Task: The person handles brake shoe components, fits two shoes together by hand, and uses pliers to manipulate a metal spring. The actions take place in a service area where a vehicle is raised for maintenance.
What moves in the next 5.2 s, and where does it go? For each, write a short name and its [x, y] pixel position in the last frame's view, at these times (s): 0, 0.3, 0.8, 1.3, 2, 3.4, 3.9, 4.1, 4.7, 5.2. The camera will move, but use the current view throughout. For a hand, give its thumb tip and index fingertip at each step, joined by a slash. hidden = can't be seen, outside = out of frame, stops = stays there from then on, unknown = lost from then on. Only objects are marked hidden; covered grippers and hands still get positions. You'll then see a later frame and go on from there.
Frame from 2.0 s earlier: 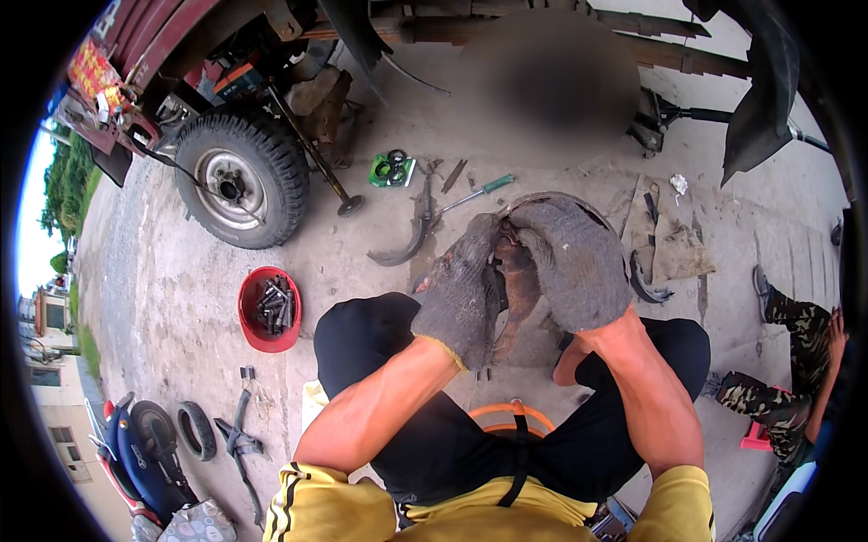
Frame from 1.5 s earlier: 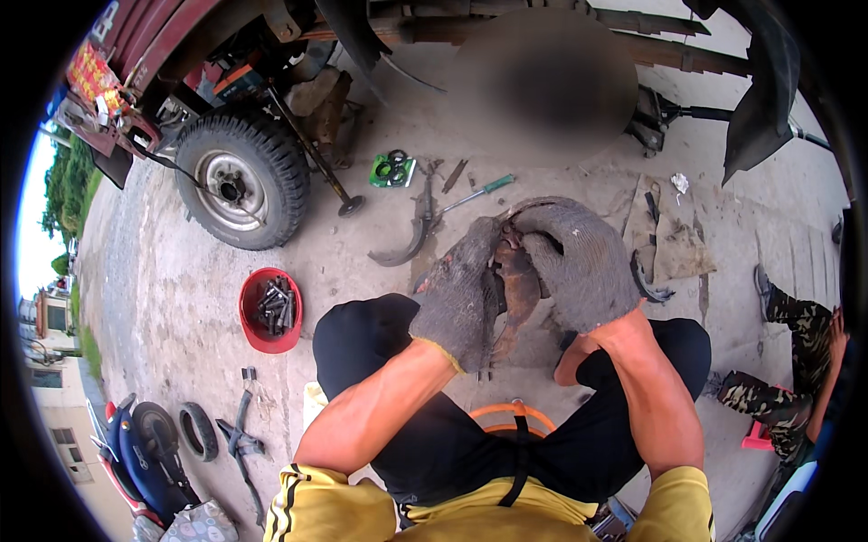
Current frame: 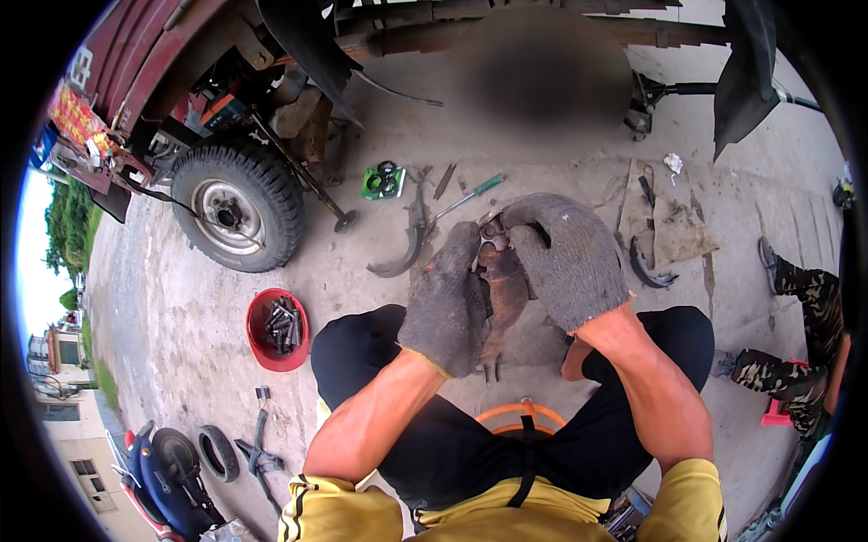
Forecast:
brake shoe with rusty lever: [503, 271] [504, 273] [517, 270] [507, 269] [568, 205] [577, 187] [574, 191] [575, 196] [567, 197] [574, 196]
left hand: [471, 237]/[499, 245] [473, 235]/[502, 244] [486, 231]/[508, 233] [496, 271]/[494, 235] [458, 264]/[463, 237] [473, 232]/[487, 225] [489, 244]/[494, 243] [494, 249]/[497, 238] [481, 253]/[490, 236] [491, 265]/[495, 237]
right hand: [524, 232]/[520, 220] [526, 229]/[522, 217] [527, 229]/[522, 221] [522, 231]/[517, 219] [533, 308]/[518, 270] [520, 246]/[515, 223] [518, 242]/[511, 216] [521, 248]/[508, 218] [511, 245]/[500, 221] [516, 239]/[511, 220]

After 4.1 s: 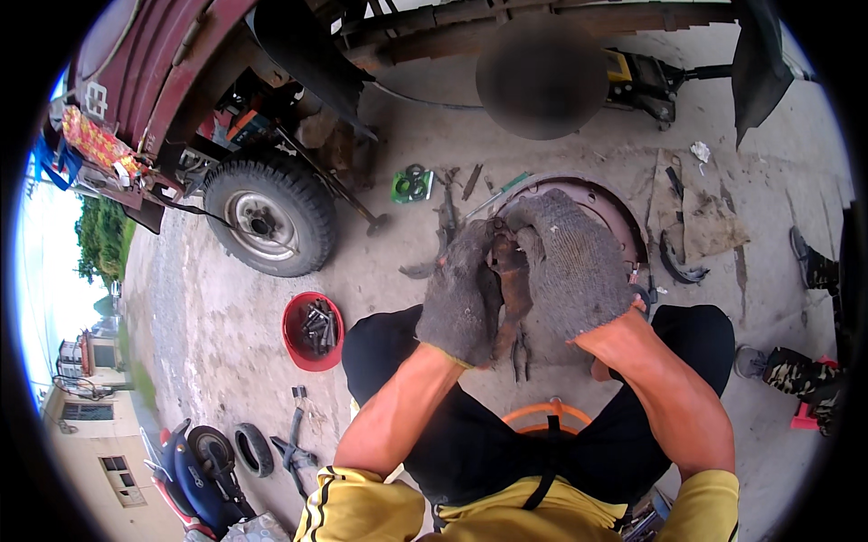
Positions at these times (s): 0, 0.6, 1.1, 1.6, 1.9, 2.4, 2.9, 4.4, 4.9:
brake shoe with rusty lever: [586, 195] [579, 196] [586, 195] [589, 193] [593, 196] [518, 273] [515, 276] [602, 205] [593, 196]
left hand: [507, 252]/[510, 241] [497, 256]/[506, 239] [507, 267]/[510, 239] [490, 229]/[512, 235] [504, 247]/[518, 237] [500, 241]/[514, 233] [481, 230]/[511, 229] [515, 272]/[514, 251] [524, 273]/[519, 249]
right hand: [534, 250]/[521, 220] [523, 247]/[512, 224] [529, 241]/[523, 222] [538, 243]/[535, 226] [540, 241]/[535, 222] [541, 230]/[536, 213] [547, 236]/[536, 216] [539, 254]/[537, 217] [531, 239]/[529, 222]

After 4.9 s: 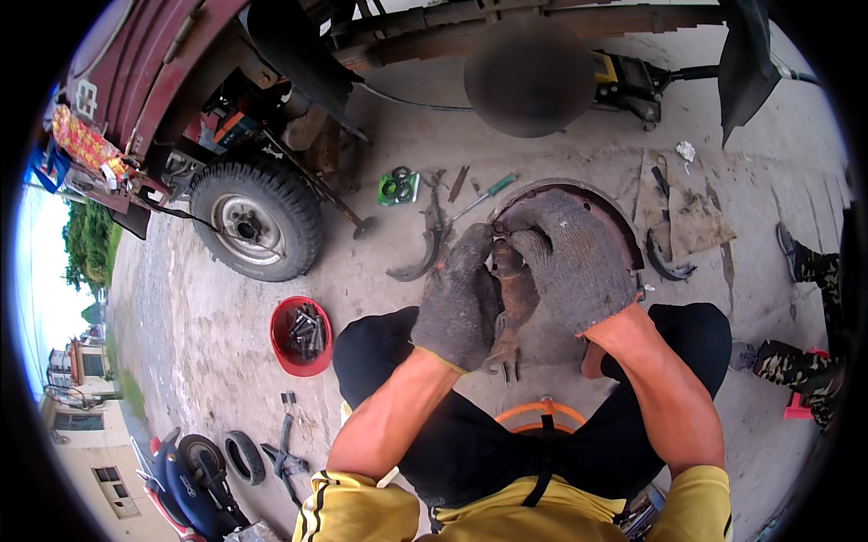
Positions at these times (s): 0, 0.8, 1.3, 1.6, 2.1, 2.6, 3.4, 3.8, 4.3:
brake shoe with rusty lever: [583, 195] [515, 273] [515, 275] [514, 279] [515, 285] [511, 282] [511, 290] [507, 294] [506, 295]
left hand: [515, 272]/[510, 248] [507, 252]/[512, 241] [503, 259]/[505, 237] [510, 272]/[512, 236] [493, 274]/[503, 239] [508, 285]/[508, 238] [514, 278]/[511, 260] [491, 259]/[506, 262] [486, 269]/[506, 275]
right hand: [522, 239]/[519, 221] [531, 236]/[525, 218] [527, 239]/[524, 221] [531, 241]/[535, 227] [531, 244]/[534, 225] [528, 248]/[521, 225] [534, 257]/[526, 207] [529, 260]/[518, 218] [527, 262]/[518, 229]

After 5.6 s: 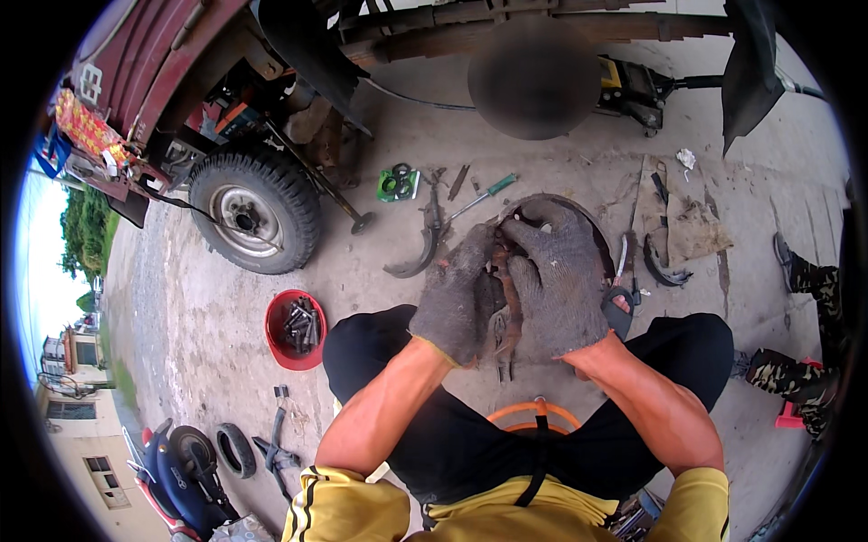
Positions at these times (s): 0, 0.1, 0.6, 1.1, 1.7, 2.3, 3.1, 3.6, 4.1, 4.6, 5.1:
brake shoe with rusty lever: [505, 271] [506, 268] [525, 194] [456, 175] [456, 186] [449, 172] [501, 207] [506, 217] [500, 226] [502, 226] [513, 227]
yellow and green handled pliers: hidden hidden hidden [595, 263] [611, 268] [622, 200] [514, 289] [523, 282] [517, 286] [527, 279] [534, 278]
left hand: [490, 240]/[504, 240] [502, 259]/[505, 244] [445, 224]/[481, 222] [359, 231]/[403, 215] [352, 238]/[400, 225] [383, 228]/[422, 218] [438, 267]/[428, 224] [447, 276]/[447, 229] [440, 264]/[451, 244] [444, 259]/[455, 243] [451, 266]/[456, 240]
right hand: [524, 261]/[515, 227] [521, 264]/[513, 230] [584, 238]/[585, 200] [610, 267]/[621, 256] [611, 300]/[617, 299] [621, 220]/[620, 221] [531, 339]/[547, 314] [549, 352]/[553, 315] [541, 335]/[556, 300] [551, 329]/[560, 295] [569, 350]/[571, 302]

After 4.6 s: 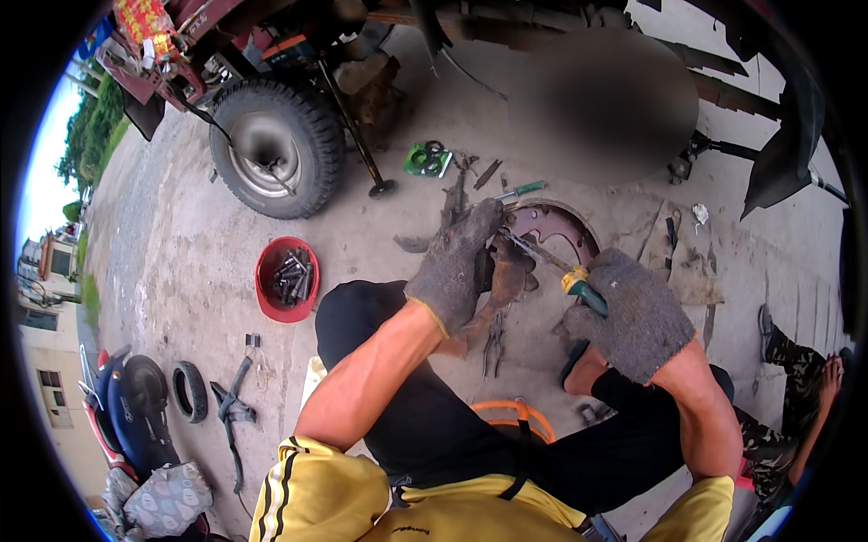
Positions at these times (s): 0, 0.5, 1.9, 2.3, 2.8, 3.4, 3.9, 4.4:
brake shoe with rusty lever: [557, 221] [563, 225] [565, 251] [565, 249] [587, 280] [586, 279] [585, 282] [583, 292]
yellow and green handled pliers: [570, 275] [575, 276] [591, 293] [597, 284] [603, 259] [596, 258] [593, 261] [591, 271]
left hand: [496, 237]/[506, 225] [496, 246]/[504, 223] [487, 273]/[507, 217] [490, 269]/[509, 230] [499, 257]/[515, 232] [523, 242]/[527, 252] [522, 245]/[531, 254] [511, 274]/[527, 245]
right hand: [582, 326]/[597, 296] [592, 349]/[604, 305] [606, 341]/[616, 308] [606, 309]/[620, 290] [633, 295]/[638, 262] [627, 289]/[631, 261] [626, 283]/[630, 254] [614, 299]/[624, 288]

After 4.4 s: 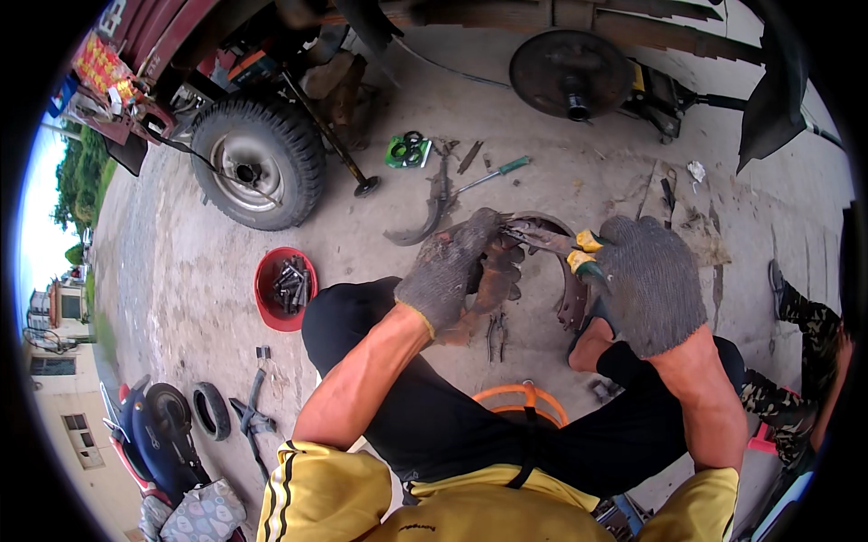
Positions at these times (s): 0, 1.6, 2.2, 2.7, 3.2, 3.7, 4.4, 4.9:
brake shoe with rusty lever: [567, 271] [602, 180] [546, 224] [544, 226] [564, 277] [593, 261] [562, 266] [555, 264]
plain curved brake shoe: hidden hidden hidden hidden [498, 233] [493, 246] [490, 254] [493, 267]
yellow and green handled pliers: [572, 248] hidden hidden hidden hidden hidden [589, 232] [589, 232]
left hand: [488, 260]/[501, 228] [517, 247]/[495, 180] [515, 238]/[518, 187] [518, 262]/[522, 236] [536, 294]/[546, 279] [489, 274]/[497, 256] [489, 257]/[473, 249] [495, 251]/[490, 246]
right hand: [600, 276]/[611, 261] [609, 209]/[590, 176] [579, 217]/[546, 205] [575, 212]/[536, 270] [556, 230]/[547, 230] [577, 224]/[580, 225] [560, 254]/[558, 247] [548, 249]/[545, 239]

